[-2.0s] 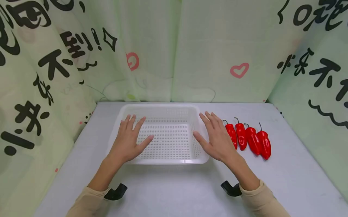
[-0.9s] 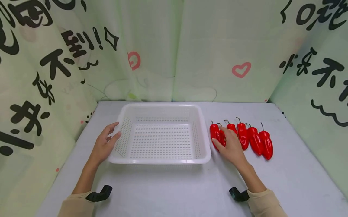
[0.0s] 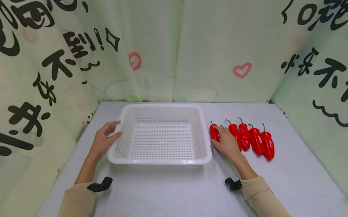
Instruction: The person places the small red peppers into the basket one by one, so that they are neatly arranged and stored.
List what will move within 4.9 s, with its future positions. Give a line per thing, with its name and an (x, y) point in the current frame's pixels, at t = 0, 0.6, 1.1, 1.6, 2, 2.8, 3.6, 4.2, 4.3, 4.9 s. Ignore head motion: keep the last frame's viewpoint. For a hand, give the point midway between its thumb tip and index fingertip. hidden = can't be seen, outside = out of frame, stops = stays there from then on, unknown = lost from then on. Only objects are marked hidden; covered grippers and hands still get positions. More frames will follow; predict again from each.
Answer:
small red pepper: (215, 135) (216, 135) (218, 133) (219, 127) (218, 123) (207, 121) (194, 121) (184, 122) (181, 122) (170, 124)
right hand: (217, 134) (219, 133) (220, 132) (222, 127) (221, 124) (210, 121) (195, 121) (186, 122) (184, 122) (173, 124)

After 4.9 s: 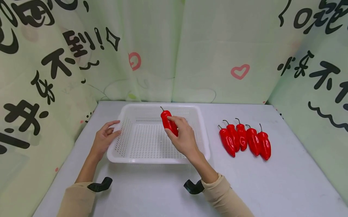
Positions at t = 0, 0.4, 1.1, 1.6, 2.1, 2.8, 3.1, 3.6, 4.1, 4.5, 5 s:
small red pepper: (169, 124) (163, 125) (154, 129) (133, 144) stops
right hand: (172, 124) (166, 125) (158, 125) (156, 128) (160, 128) (174, 128) (181, 130) (193, 133) (204, 133) (212, 133) (217, 136)

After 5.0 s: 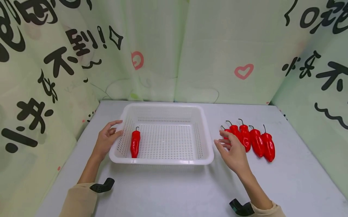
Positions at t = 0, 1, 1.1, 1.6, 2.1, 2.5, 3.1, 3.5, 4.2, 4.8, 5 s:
small red pepper: (228, 133) (230, 140) (230, 140) (230, 140) (227, 142) (227, 142) (226, 142) (226, 139) (226, 134) (223, 132) (222, 131)
right hand: (220, 137) (232, 137) (232, 138) (233, 138) (231, 139) (230, 140) (230, 139) (231, 137) (229, 134) (227, 131) (226, 130)

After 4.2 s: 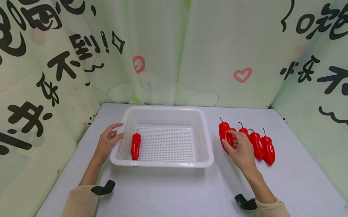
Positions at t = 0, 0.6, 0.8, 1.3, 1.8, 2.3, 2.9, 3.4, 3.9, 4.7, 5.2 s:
small red pepper: (226, 137) (223, 134) (222, 133) (215, 131) (206, 131) (196, 131) (190, 133) (183, 134) (176, 135) (167, 136) (158, 140)
right hand: (229, 137) (227, 134) (226, 133) (219, 131) (209, 131) (200, 132) (194, 132) (187, 133) (180, 133) (172, 133) (165, 133)

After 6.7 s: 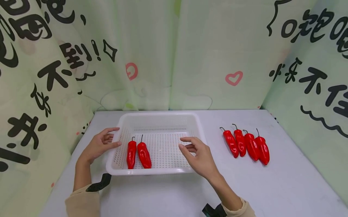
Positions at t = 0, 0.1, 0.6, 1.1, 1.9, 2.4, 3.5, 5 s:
right hand: (184, 143) (186, 144) (199, 146) (212, 144) (222, 143) (225, 143) (232, 143) (232, 141)

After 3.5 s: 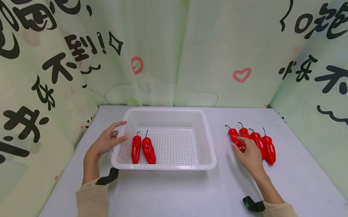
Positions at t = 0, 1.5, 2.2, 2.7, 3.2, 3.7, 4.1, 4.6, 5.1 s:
small red pepper: (236, 140) (234, 141) (234, 140) (232, 139) (231, 139) (232, 137) (229, 133) (226, 129) (219, 126)
right hand: (238, 142) (237, 140) (237, 139) (238, 139) (237, 138) (237, 138) (236, 135) (232, 131) (225, 129)

